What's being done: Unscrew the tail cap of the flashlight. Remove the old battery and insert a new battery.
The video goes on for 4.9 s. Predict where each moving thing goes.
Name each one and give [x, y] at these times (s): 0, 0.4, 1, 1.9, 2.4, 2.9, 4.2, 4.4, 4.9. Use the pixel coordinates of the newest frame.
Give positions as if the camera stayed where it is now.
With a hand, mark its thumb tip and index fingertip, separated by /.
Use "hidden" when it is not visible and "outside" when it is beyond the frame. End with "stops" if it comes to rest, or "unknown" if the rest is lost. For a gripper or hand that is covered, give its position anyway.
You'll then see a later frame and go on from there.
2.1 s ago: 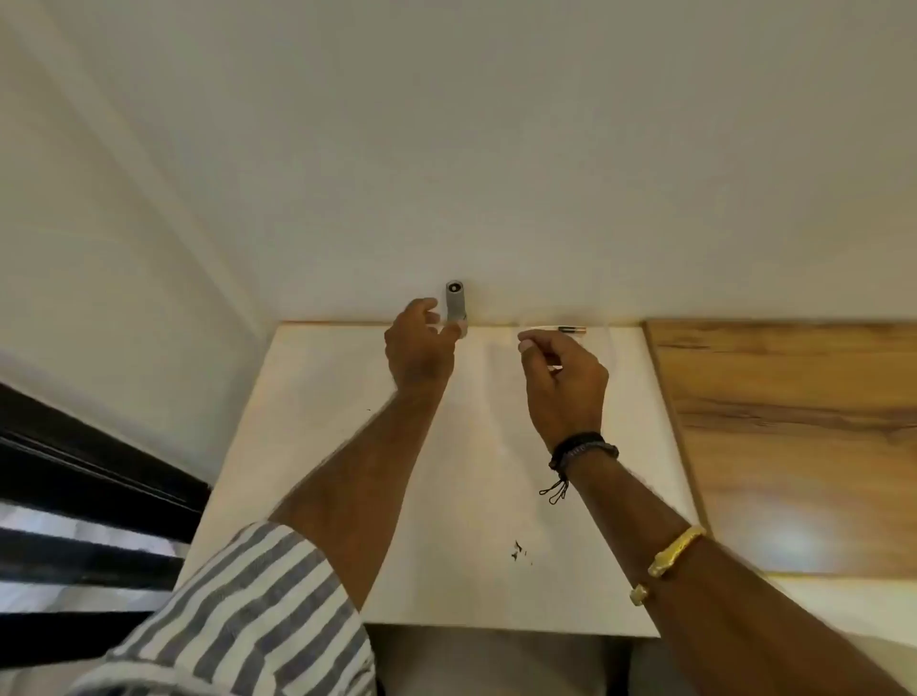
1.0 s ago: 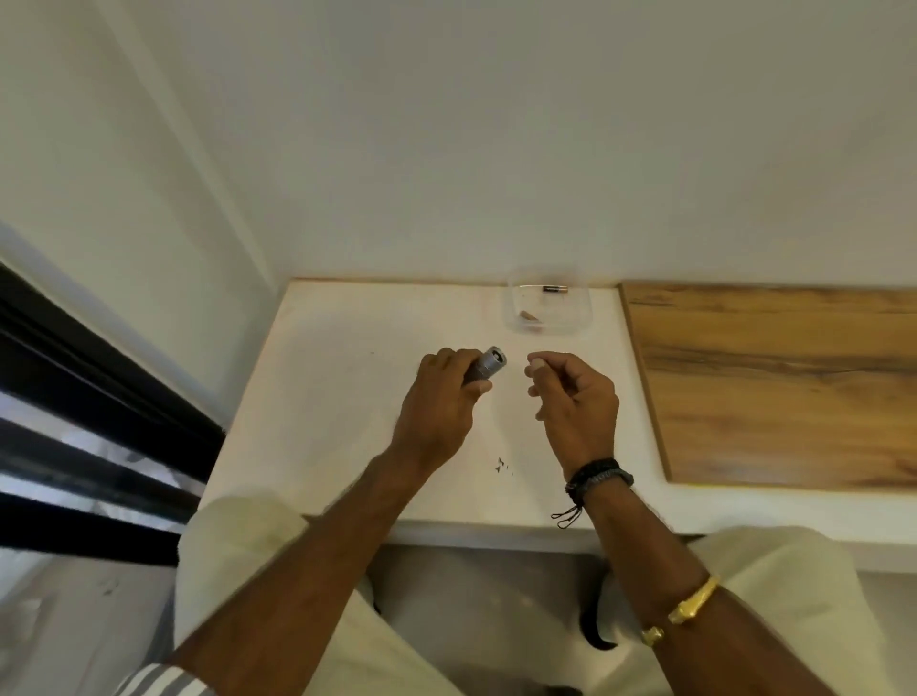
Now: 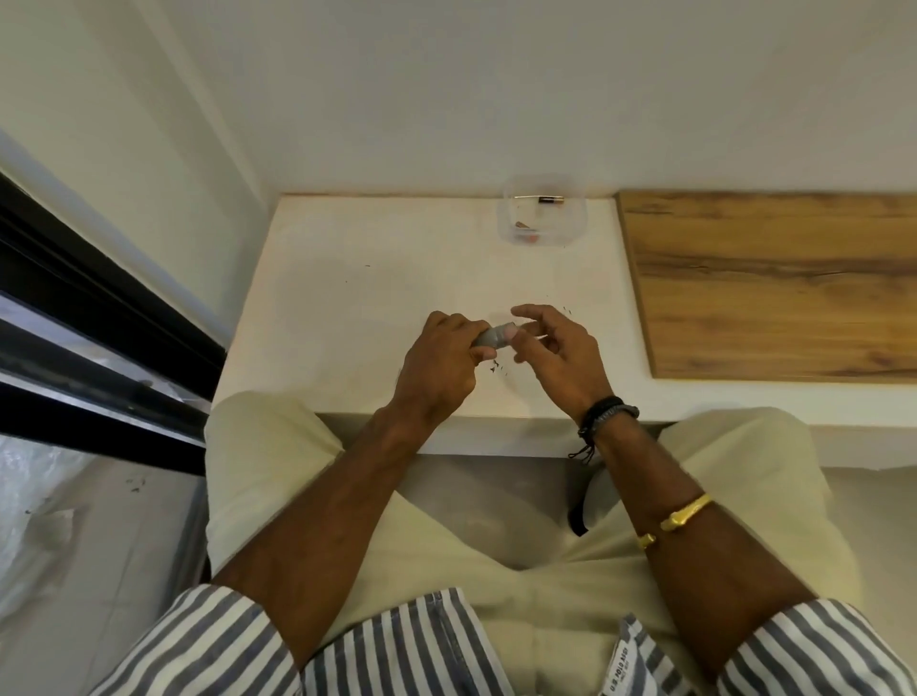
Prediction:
grey flashlight tail cap: [510, 334] [516, 341] [514, 347] [517, 348] [519, 346] [518, 349] [560, 334] stops
left hand: [484, 343]/[482, 329] [487, 351]/[488, 337] [490, 355]/[492, 341] [491, 356]/[490, 341] [491, 354]/[491, 342] [492, 360]/[492, 343] [488, 348]/[492, 339] [473, 350]/[496, 331] [483, 330]/[501, 321]
right hand: [510, 328]/[509, 319] [526, 358]/[509, 326] [516, 333]/[516, 338] [519, 357]/[512, 333] [518, 355]/[515, 336] [520, 336]/[518, 336] [553, 336]/[569, 336] [542, 324]/[534, 326] [522, 346]/[505, 343]

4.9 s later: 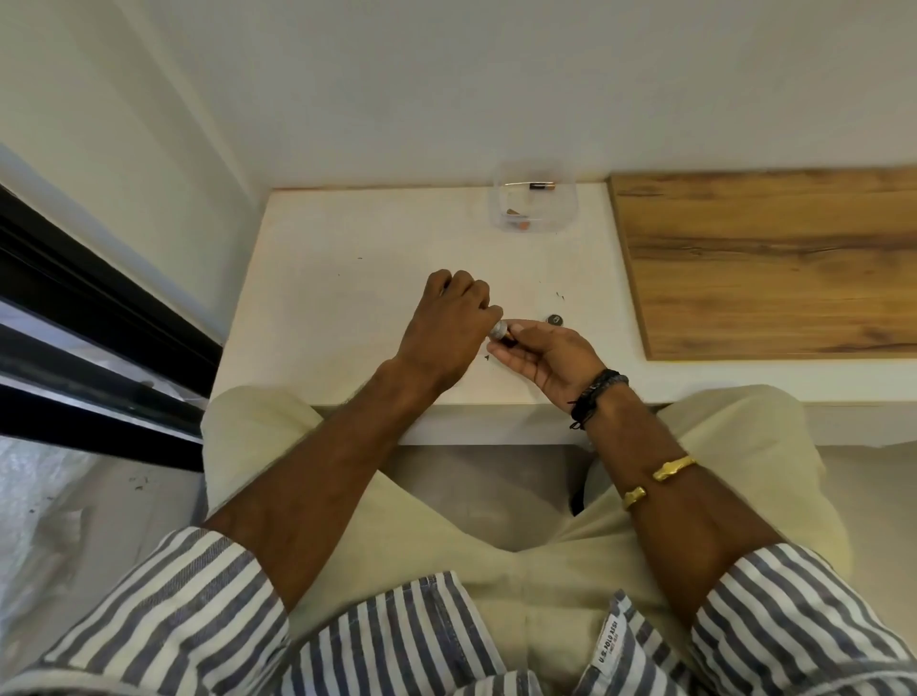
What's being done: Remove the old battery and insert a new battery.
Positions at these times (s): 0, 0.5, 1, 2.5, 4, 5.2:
grey flashlight body: [490, 326] [444, 292] [449, 298] stops
black battery holder: [507, 339] [518, 317] [517, 312] [490, 333] [494, 333] [486, 356]
left hand: [474, 318]/[492, 309] [446, 299]/[447, 284] [450, 302]/[445, 280] [490, 341]/[491, 314] [480, 333]/[481, 319] [480, 339]/[487, 333]
right hand: [514, 334]/[498, 331] [532, 321]/[522, 317] [530, 317]/[522, 311] [503, 329]/[502, 330] [571, 322]/[574, 317] [500, 356]/[492, 336]

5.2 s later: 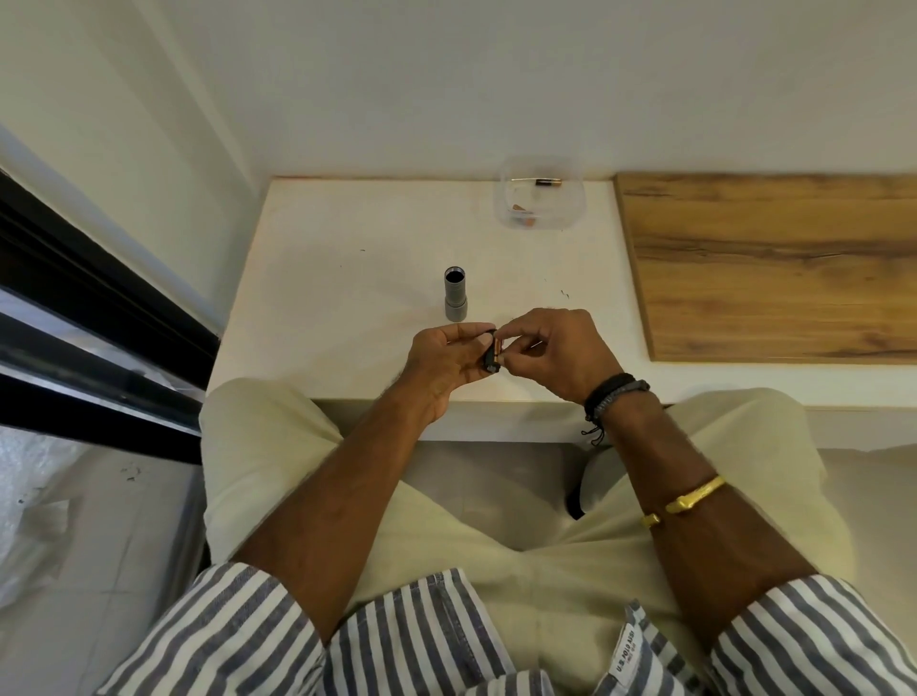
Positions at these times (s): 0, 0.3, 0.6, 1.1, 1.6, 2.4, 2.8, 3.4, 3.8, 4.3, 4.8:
black battery holder: [491, 353] [492, 356] [491, 356] [493, 355] [481, 336] [494, 330] [495, 334] [501, 344] [503, 345] [502, 340] [487, 334]
copper-colored old battery: [497, 349] [499, 353] [498, 353] [498, 352] [496, 331] [585, 322] stops
copper-colored old battery: hidden hidden hidden hidden hidden [492, 330] [498, 336] [506, 347] [508, 351] [511, 341] [572, 299]
left hand: [486, 336]/[492, 330] [489, 340]/[495, 336] [488, 341]/[493, 335] [490, 340]/[492, 334] [473, 329]/[478, 317] [486, 324]/[502, 310] [489, 328]/[502, 312] [494, 337]/[499, 317] [498, 344]/[505, 318] [497, 332]/[497, 313] [478, 326]/[481, 313]
right hand: [506, 353]/[498, 333] [507, 359]/[497, 349] [507, 361]/[498, 357] [501, 362]/[496, 347] [507, 342]/[502, 337] [587, 320]/[592, 316] [540, 311]/[536, 301] [508, 333]/[506, 326] [508, 343]/[508, 326] [513, 327]/[510, 320] [583, 311]/[584, 299]

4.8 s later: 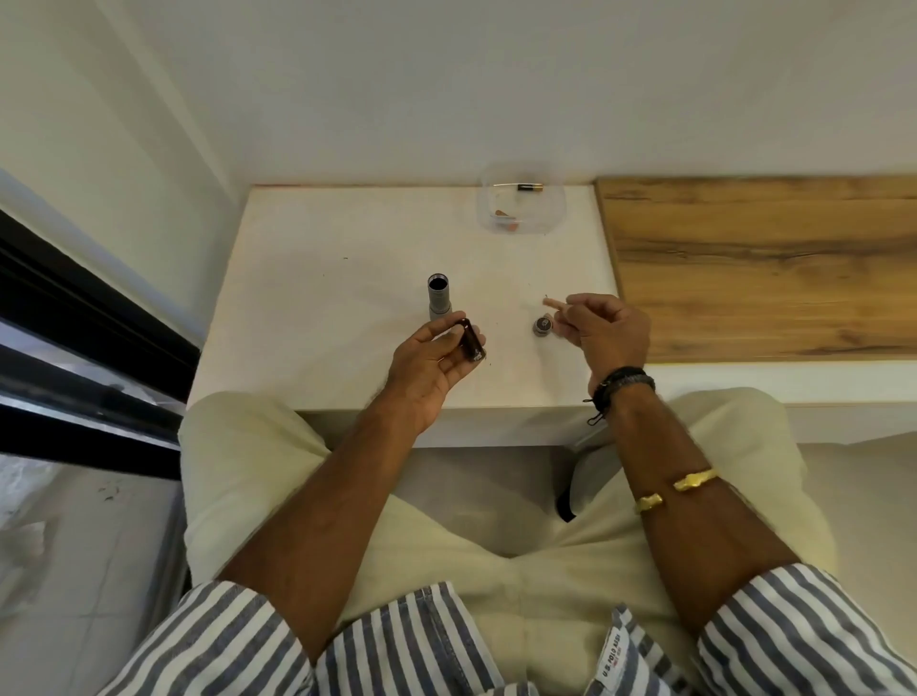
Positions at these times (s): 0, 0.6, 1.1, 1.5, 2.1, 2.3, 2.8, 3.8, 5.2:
black battery holder: [471, 340] [470, 331] [465, 309] [457, 305] [452, 304] [455, 306] [463, 320] [476, 337] [479, 336]
copper-colored old battery: [555, 304] [572, 320] stops
gold battery: [504, 214] [504, 214] [504, 214] [504, 214] [505, 191] [507, 195] [511, 295] [495, 324] [479, 336]
left hand: [462, 333]/[465, 319] [462, 324]/[469, 315] [452, 299]/[461, 287] [443, 298]/[454, 283] [438, 297]/[449, 282] [443, 298]/[454, 284] [451, 311]/[460, 297] [474, 332]/[478, 315] [475, 327]/[487, 326]
right hand: [566, 315]/[567, 304] [580, 323]/[578, 319] [525, 229]/[519, 222] [516, 196]/[526, 193] [513, 189]/[510, 191] [515, 198]/[513, 193] [518, 302]/[511, 282] [497, 323]/[503, 312] [538, 223]/[537, 216]

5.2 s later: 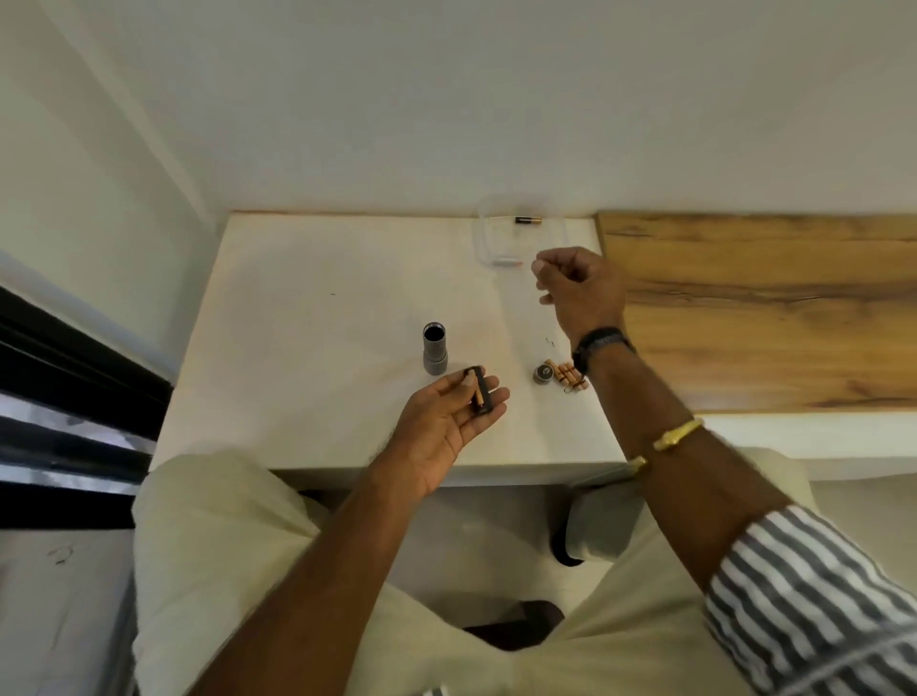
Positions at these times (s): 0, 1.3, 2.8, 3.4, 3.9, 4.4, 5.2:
black battery holder: [477, 390] [463, 376] [486, 394] [474, 391] [472, 385] [471, 392] [474, 402]
black and copper battery: [527, 221] [512, 259] [491, 398] hidden hidden hidden hidden
silver battery with red end: [507, 261] [507, 261] [507, 261] [507, 261] [507, 261] [515, 239] [494, 407]
left hand: [474, 382]/[486, 378] [455, 366]/[471, 359] [482, 394]/[492, 383] [471, 384]/[481, 382] [465, 377]/[483, 374] [466, 387]/[479, 380] [472, 400]/[490, 390]
right hand: [541, 268]/[540, 261] [517, 268]/[504, 250] [496, 396]/[493, 387] [524, 238]/[517, 235] [515, 248]/[501, 254] [523, 242]/[511, 232] [510, 395]/[501, 386]

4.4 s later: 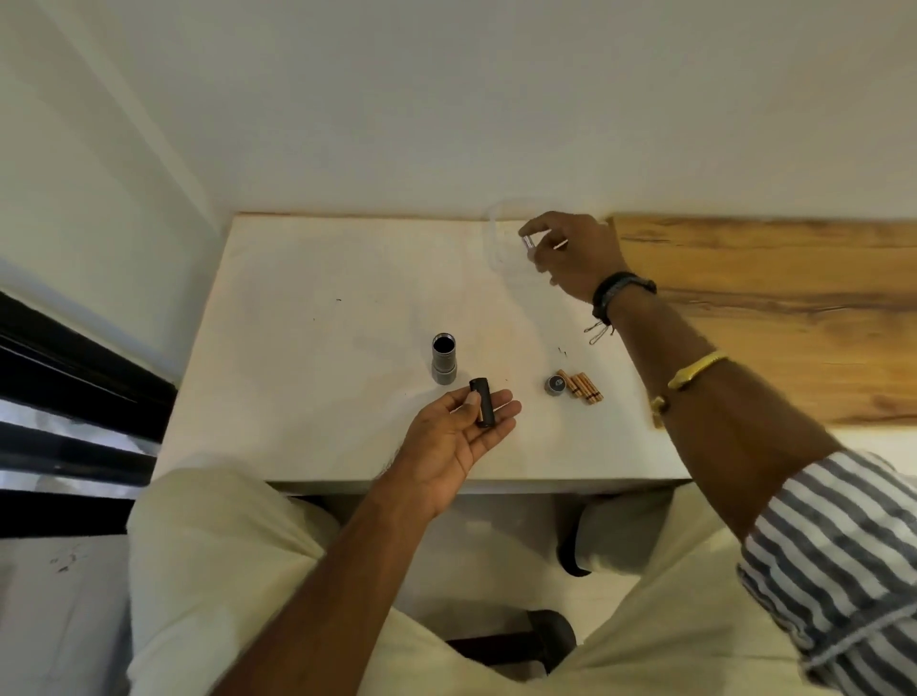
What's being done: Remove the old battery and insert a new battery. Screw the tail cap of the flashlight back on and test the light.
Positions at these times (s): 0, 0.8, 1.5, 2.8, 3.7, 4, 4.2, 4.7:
grey flashlight body: [444, 359] [444, 359] [444, 359] [444, 359] [465, 395] [469, 406] [478, 409] [484, 405]
black battery holder: [481, 403] [485, 416] [496, 417] [505, 407] [515, 390] [514, 395] [514, 397] hidden
silver battery with red end: [529, 245] [508, 429] [504, 441] hidden hidden hidden hidden hidden
left hand: [476, 398]/[490, 391] [484, 414]/[501, 403] [497, 421]/[512, 402] [435, 376]/[414, 367] [475, 407]/[465, 383] [484, 416]/[476, 387] [492, 418]/[475, 394] [494, 417]/[476, 394]
right hand: [537, 248]/[525, 238] [524, 411]/[515, 401] [514, 412]/[509, 405] [511, 410]/[517, 386] [532, 398]/[527, 377] [530, 403]/[544, 384] [520, 407]/[527, 389] [527, 393]/[520, 390]

